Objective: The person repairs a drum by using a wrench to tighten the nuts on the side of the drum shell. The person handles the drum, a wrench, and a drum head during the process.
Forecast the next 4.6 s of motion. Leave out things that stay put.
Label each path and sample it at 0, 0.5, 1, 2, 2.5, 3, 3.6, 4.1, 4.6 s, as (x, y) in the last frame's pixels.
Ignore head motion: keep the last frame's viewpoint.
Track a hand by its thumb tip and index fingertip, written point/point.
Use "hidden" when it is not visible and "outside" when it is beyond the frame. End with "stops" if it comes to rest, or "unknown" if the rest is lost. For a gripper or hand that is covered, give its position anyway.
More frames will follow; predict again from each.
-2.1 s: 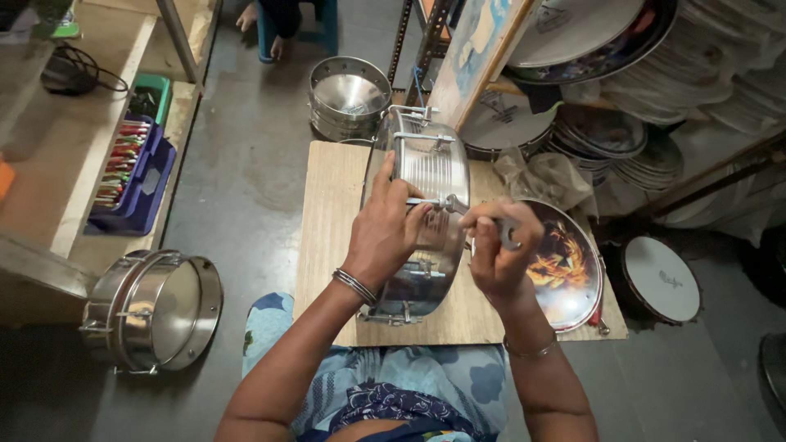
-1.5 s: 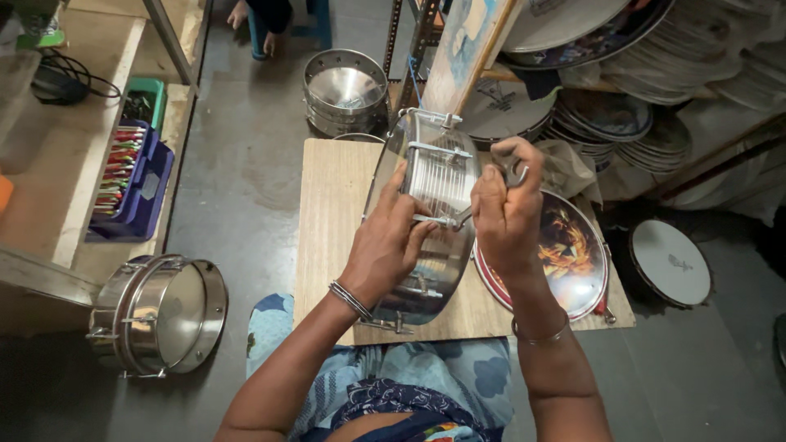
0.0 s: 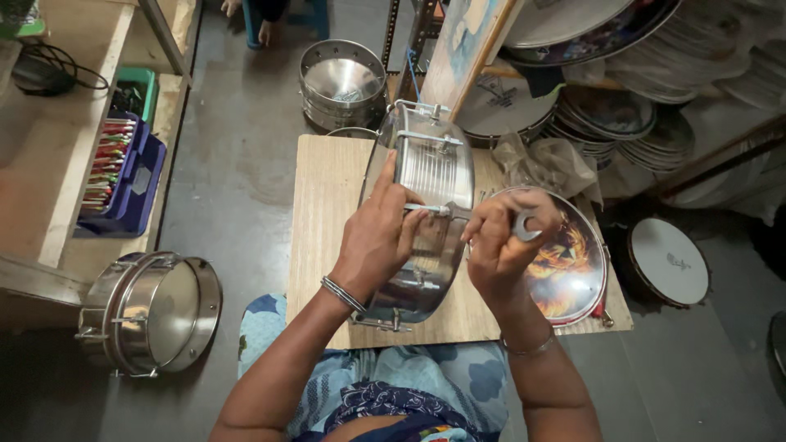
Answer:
steel drum with portrait-printed head: (415, 216) (415, 216) (416, 220) (417, 220) (413, 231) (409, 224) (412, 227) (408, 248) (408, 240)
steel open-ended wrench: (491, 219) (488, 176) (494, 229) (493, 189) (511, 231) (476, 250) (489, 224) (481, 284) (518, 204)
left hand: (422, 211)/(411, 201) (425, 213)/(417, 204) (420, 212)/(412, 203) (428, 226)/(419, 213) (414, 231)/(406, 221) (418, 225)/(407, 212) (429, 233)/(418, 217) (409, 204)/(407, 166) (408, 193)/(413, 181)
right hand: (495, 203)/(512, 201) (488, 144)/(497, 125) (494, 218)/(514, 211) (491, 156)/(496, 134) (523, 213)/(547, 193) (480, 247)/(494, 247) (491, 204)/(507, 184) (478, 275)/(501, 264) (535, 194)/(559, 174)

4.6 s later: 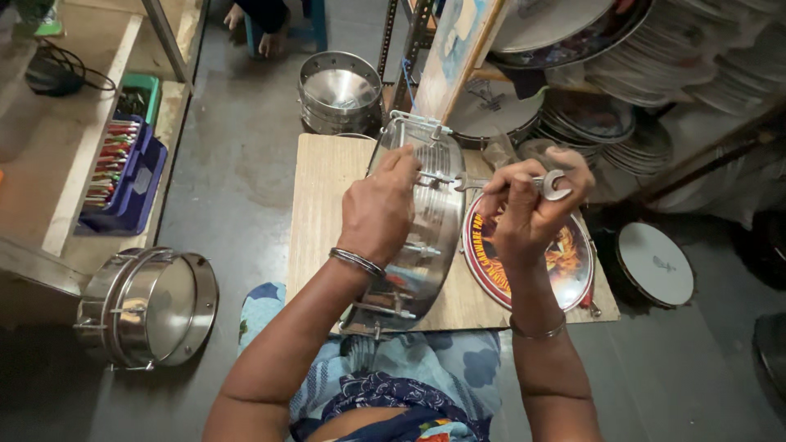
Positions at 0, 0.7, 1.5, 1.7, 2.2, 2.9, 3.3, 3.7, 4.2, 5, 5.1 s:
steel drum with portrait-printed head: (408, 225) (408, 213) (413, 215) (413, 223) (417, 221) (417, 212) (418, 226) (396, 244) (397, 244) (392, 226) (397, 224)
steel open-ended wrench: (510, 184) (494, 188) (488, 151) (479, 139) (501, 184) (504, 160) (498, 155) (505, 289) (447, 373) (425, 332) (428, 332)
left hand: (408, 181)/(413, 169) (413, 180)/(410, 167) (420, 181)/(424, 166) (419, 187)/(425, 174) (422, 180)/(429, 169) (437, 182)/(442, 165) (434, 186)/(438, 172) (407, 188)/(400, 179) (421, 186)/(413, 170) (426, 171)/(418, 137) (426, 178)/(425, 159)
right hand: (525, 174)/(547, 156) (500, 190)/(522, 182) (492, 118)/(506, 101) (485, 98)/(490, 87) (509, 170)/(527, 160) (516, 130)/(527, 119) (509, 109)/(514, 91) (522, 259)/(507, 268) (428, 344)/(417, 344) (421, 299)/(420, 307) (425, 299)/(424, 308)

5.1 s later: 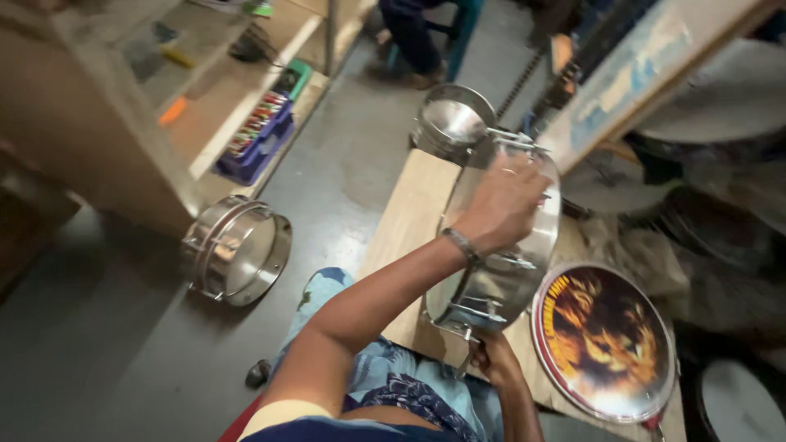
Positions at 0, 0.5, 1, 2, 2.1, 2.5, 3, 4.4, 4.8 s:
steel drum with portrait-printed head: (495, 237) (517, 233) (519, 222) (516, 231) (517, 229) (519, 230) (531, 231) (515, 232) (513, 233)
steel open-ended wrench: (470, 356) (644, 283) (592, 248) (616, 241) (603, 246) (607, 250) (607, 236) (609, 213) (634, 240)
left hand: (538, 205)/(543, 189) (539, 218)/(536, 210) (547, 218)/(540, 208) (535, 217)/(534, 210) (537, 216)/(535, 208) (541, 227)/(542, 215) (540, 236)/(540, 226) (554, 234)/(551, 220) (544, 231)/(541, 220)
right hand: (478, 325)/(475, 332) (666, 274)/(683, 264) (599, 251)/(616, 249) (630, 230)/(651, 231) (610, 241)/(629, 239) (621, 238)/(641, 243) (624, 207)/(619, 198) (616, 179)/(627, 173) (658, 220)/(688, 219)

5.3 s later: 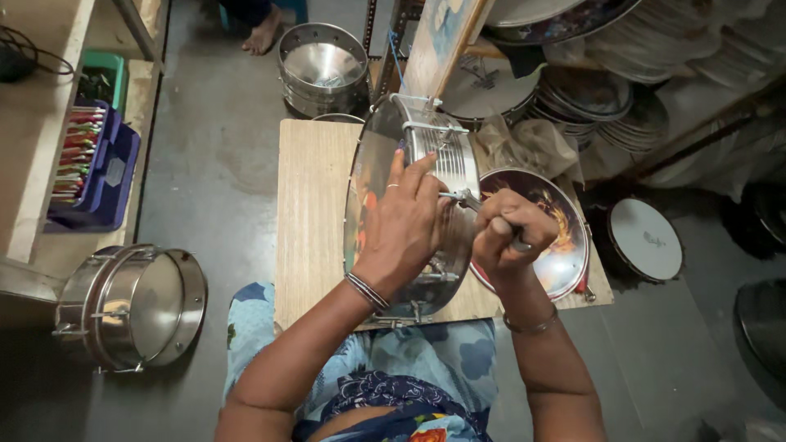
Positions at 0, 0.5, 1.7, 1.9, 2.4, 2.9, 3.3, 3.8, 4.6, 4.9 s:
steel drum with portrait-printed head: (411, 209) (413, 209) (417, 231) (415, 226) (423, 224) (421, 227) (416, 237) (440, 237) (435, 334) (421, 255)
steel open-ended wrench: (495, 219) (501, 177) (504, 164) (500, 166) (523, 144) (510, 124) (548, 236) (486, 293) hidden hidden
left hand: (447, 202)/(438, 189) (450, 204)/(441, 186) (447, 253)/(432, 220) (472, 253)/(434, 155) (432, 209)/(438, 146) (433, 219)/(438, 155) (420, 215)/(431, 162) (461, 189)/(454, 183) (482, 363)/(497, 342) (407, 322)/(432, 307)
right hand: (494, 218)/(511, 211) (497, 145)/(506, 143) (495, 151)/(517, 137) (492, 156)/(513, 145) (533, 115)/(546, 104) (516, 83)/(520, 75) (558, 207)/(566, 195) (483, 289)/(479, 265) (440, 323)/(440, 318) (418, 316)/(417, 311)

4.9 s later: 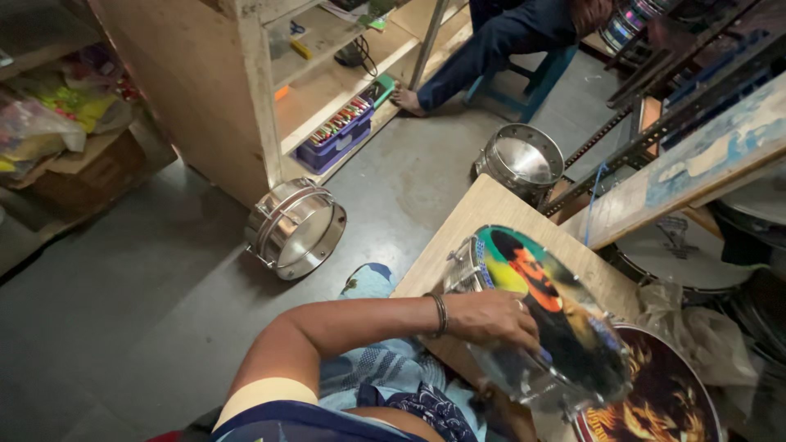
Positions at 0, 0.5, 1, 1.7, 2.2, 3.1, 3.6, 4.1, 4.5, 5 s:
steel drum with portrait-printed head: (540, 322) (544, 290) (537, 291) (538, 277) (535, 276) (544, 292) (538, 297) (534, 304) (543, 292) (554, 301)
left hand: (509, 352)/(539, 357) (502, 323)/(525, 307) (473, 331)/(508, 326) (467, 273)/(456, 242) (465, 269)/(455, 241) (514, 304)/(508, 277) (519, 294)/(515, 249) (471, 253)/(450, 237) (453, 254)/(461, 254) (467, 289)/(484, 305)
right hand: (493, 378)/(493, 375) (499, 365)/(500, 361) (601, 391)/(593, 388) (593, 366)/(581, 353) (558, 279)/(612, 256) (544, 301)/(561, 286) (553, 315)/(563, 301) (612, 369)/(590, 350) (651, 325)/(648, 314) (629, 281)/(663, 259)

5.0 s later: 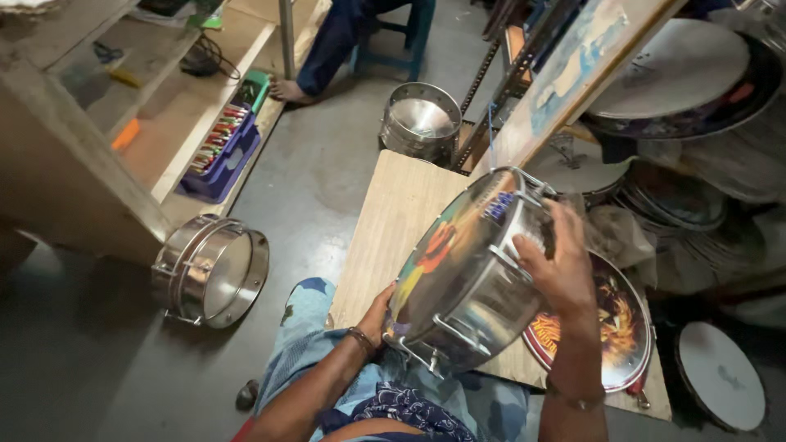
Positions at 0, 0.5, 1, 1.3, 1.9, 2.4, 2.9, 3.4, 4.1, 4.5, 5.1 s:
steel drum with portrait-printed head: (473, 270) (472, 260) (467, 265) (472, 271) (469, 277) (464, 244) (498, 242) (499, 237) (493, 249) (491, 247) (484, 252)
steel open-ended wrench: hidden hidden hidden hidden hidden (520, 297) (510, 308) (504, 315) (537, 312) (563, 311) (527, 335)
left hand: (395, 283)/(417, 291) (385, 256)/(383, 269) (445, 208)/(435, 178) (510, 260)/(519, 215) (500, 264)/(508, 228) (462, 242)/(460, 229) (489, 247)/(488, 236) (491, 247)/(494, 232) stops
right hand: (524, 239)/(547, 204) (514, 208)/(528, 175) (517, 214)/(525, 182) (524, 217)/(523, 188) (493, 204)/(513, 151) (545, 269)/(543, 258) (493, 338)/(491, 325) (488, 334)/(488, 332) (515, 331)/(514, 327) (542, 331)/(548, 321) (514, 345)/(519, 339)

